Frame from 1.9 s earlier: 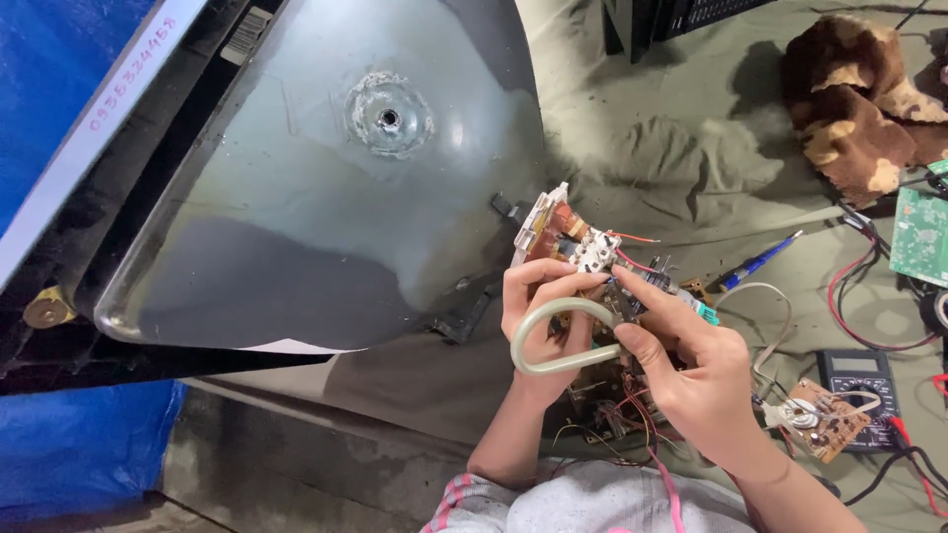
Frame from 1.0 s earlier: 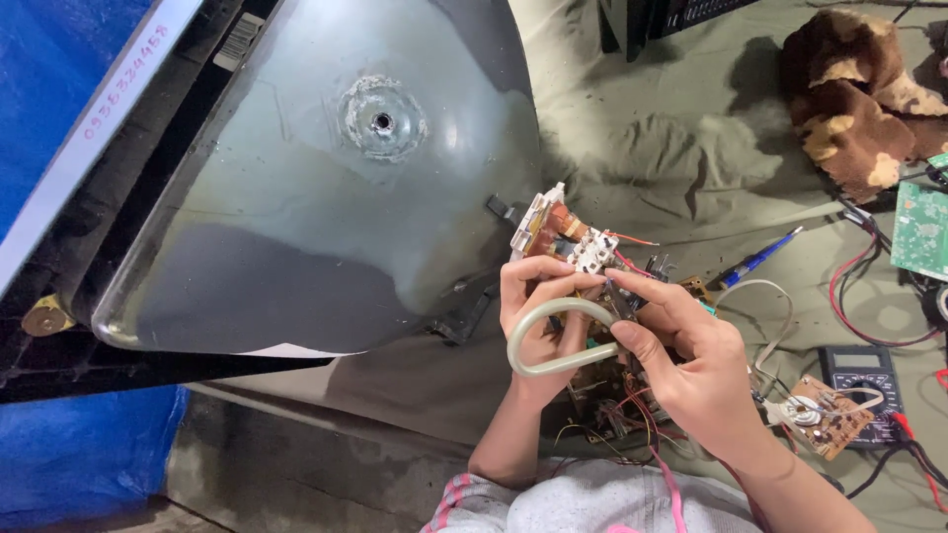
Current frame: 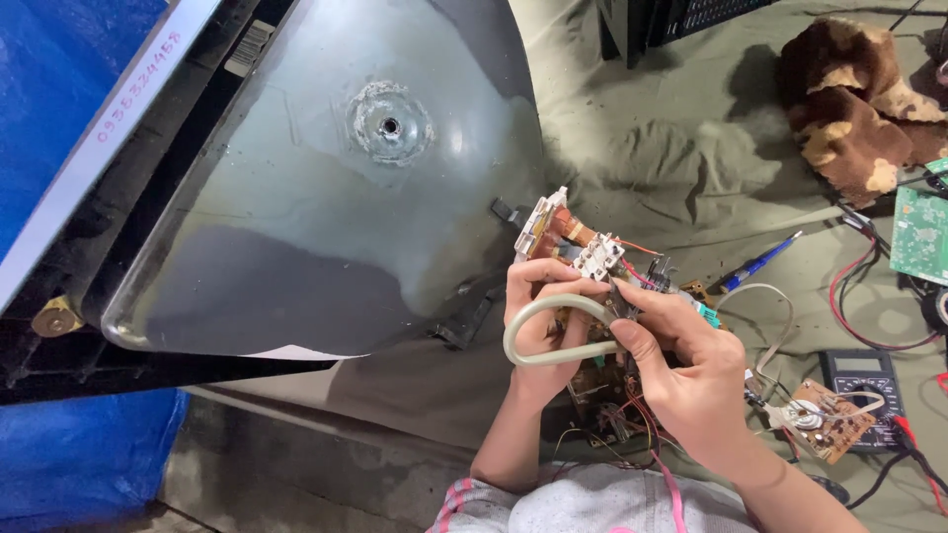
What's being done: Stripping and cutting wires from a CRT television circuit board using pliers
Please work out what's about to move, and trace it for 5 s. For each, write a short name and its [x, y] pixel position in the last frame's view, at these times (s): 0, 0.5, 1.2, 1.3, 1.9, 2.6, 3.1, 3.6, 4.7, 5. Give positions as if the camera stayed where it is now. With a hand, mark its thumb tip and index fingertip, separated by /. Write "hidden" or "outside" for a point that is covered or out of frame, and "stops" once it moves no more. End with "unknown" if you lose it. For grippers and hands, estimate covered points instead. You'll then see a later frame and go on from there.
scissors with grey loop handles: [627, 335] [631, 337] [628, 367] [645, 374] [658, 365] [670, 362] [670, 357] [669, 358] [649, 354] [646, 354]
left hand: [591, 307]/[600, 287] [589, 303]/[604, 287] [588, 296]/[582, 283] [589, 295]/[575, 281] [582, 293]/[572, 279] [586, 286]/[575, 275] [589, 287]/[580, 275] [590, 285]/[580, 275] [583, 286]/[578, 275] [582, 284]/[579, 274]
right hand: [619, 335]/[622, 290] [637, 330]/[640, 288] [628, 348]/[610, 281] [633, 340]/[610, 282] [652, 323]/[604, 282] [659, 314]/[604, 278] [663, 311]/[609, 279] [658, 322]/[609, 276] [654, 304]/[595, 276] [647, 307]/[592, 275]

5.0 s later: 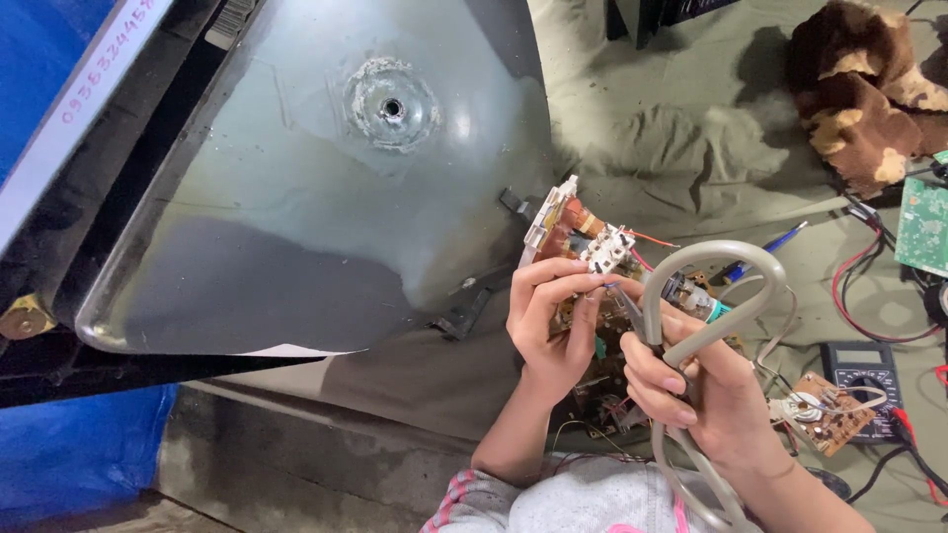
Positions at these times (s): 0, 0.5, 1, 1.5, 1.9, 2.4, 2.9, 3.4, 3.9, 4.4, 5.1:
scissors with grey loop handles: [667, 367] [670, 379] [640, 351] [634, 346] [633, 345] [634, 338] [631, 346] [635, 346] [634, 346] [698, 388] [709, 421]
left hand: [596, 289]/[594, 280] [605, 292]/[604, 278] [607, 304]/[609, 284] [604, 305]/[602, 284] [603, 306]/[602, 284] [600, 309]/[606, 287] [604, 307]/[605, 286] [604, 310]/[603, 290] [597, 305]/[601, 291] [603, 307]/[601, 295] [603, 324]/[598, 302]
right hand: [668, 316]/[608, 281] [659, 339]/[625, 289] [632, 352]/[624, 278] [625, 349]/[614, 277] [624, 346]/[616, 284] [625, 342]/[619, 284] [624, 350]/[618, 286] [624, 346]/[616, 287] [638, 344]/[625, 289] [689, 344]/[629, 286] [693, 365]/[620, 307]

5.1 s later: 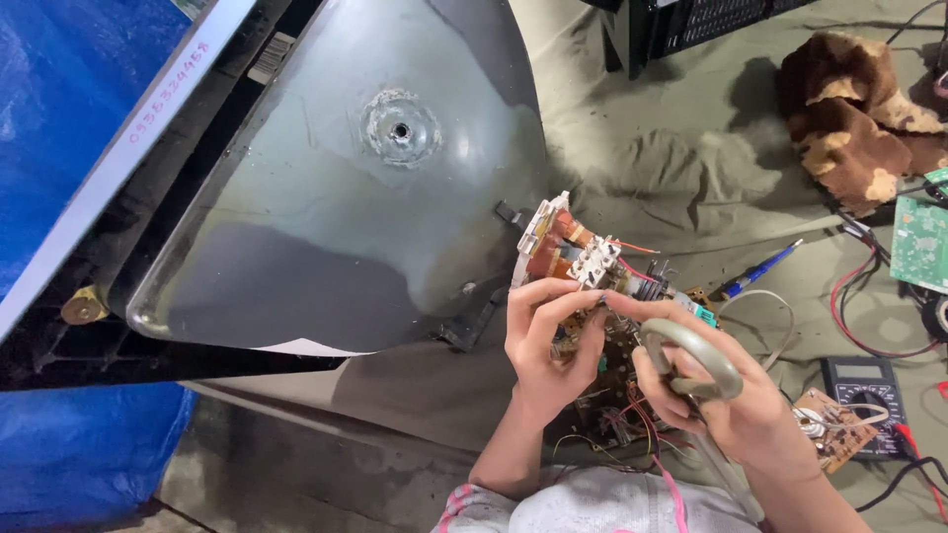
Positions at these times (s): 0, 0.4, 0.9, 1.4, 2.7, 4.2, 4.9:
scissors with grey loop handles: [692, 397] [706, 408] [698, 411] [696, 398] [723, 317] [669, 233] [661, 235]
left hand: [599, 315]/[592, 292] [602, 322]/[595, 309] [571, 318]/[525, 297] [576, 322]/[533, 305] [592, 291]/[576, 286] [595, 274]/[586, 263] [593, 277]/[586, 261]
right hand: [676, 346]/[612, 297] [700, 367]/[630, 294] [684, 357]/[626, 305] [689, 353]/[617, 298] [668, 341]/[630, 283] [637, 298]/[604, 265] [628, 292]/[606, 264]

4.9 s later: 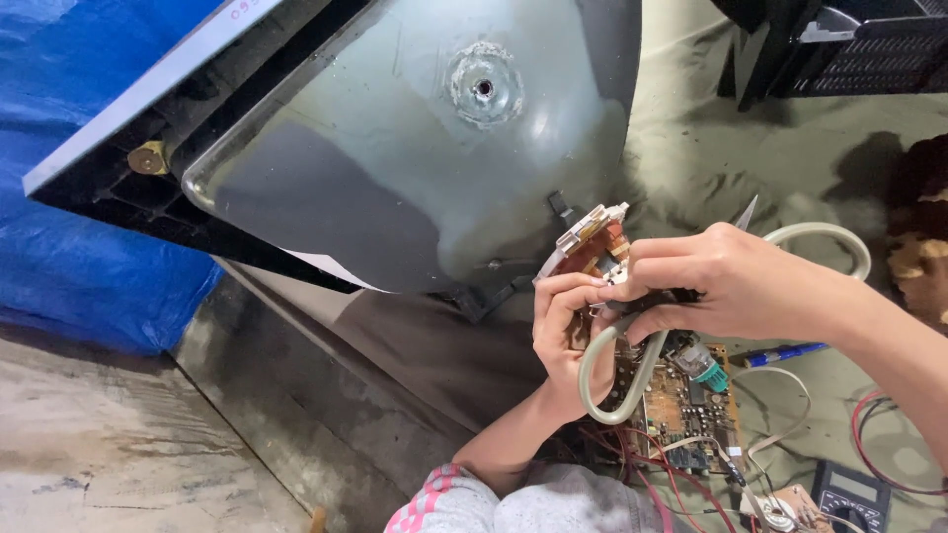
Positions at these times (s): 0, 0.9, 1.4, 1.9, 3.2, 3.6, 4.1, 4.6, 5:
scissors with grey loop handles: [693, 296] [707, 310] [707, 317] [696, 320] [688, 325] stops

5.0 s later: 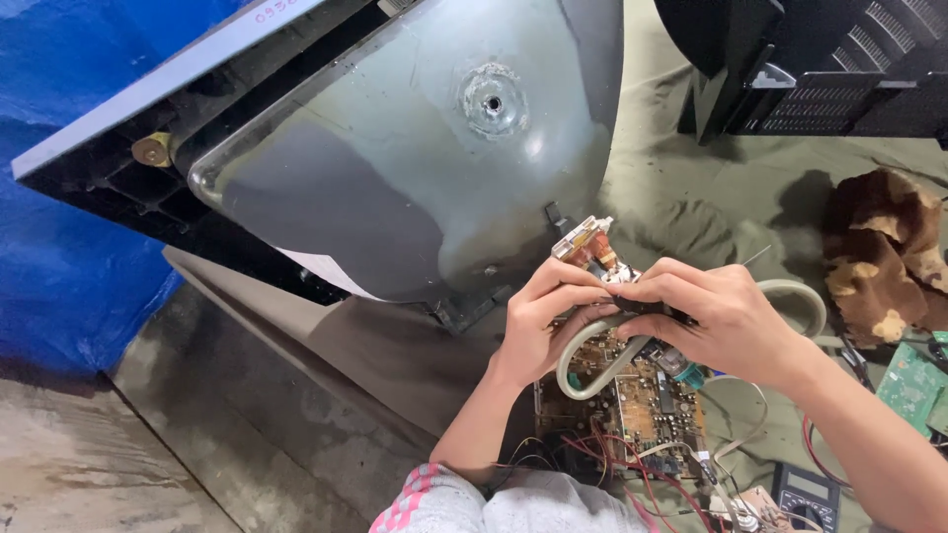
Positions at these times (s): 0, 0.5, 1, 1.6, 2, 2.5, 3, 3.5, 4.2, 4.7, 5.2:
scissors with grey loop handles: [678, 317] [675, 318] [681, 322] [681, 320] [679, 320] [675, 330] [680, 344] [701, 364] [661, 366] stops
right hand: [627, 330]/[622, 296] [625, 330]/[627, 299] [633, 339]/[616, 295] [634, 338]/[619, 296] [633, 330]/[623, 300] [631, 324]/[620, 296] [628, 330]/[622, 300] [655, 341]/[637, 313] [607, 344]/[611, 298] [607, 336]/[611, 298] [616, 330]/[611, 297]

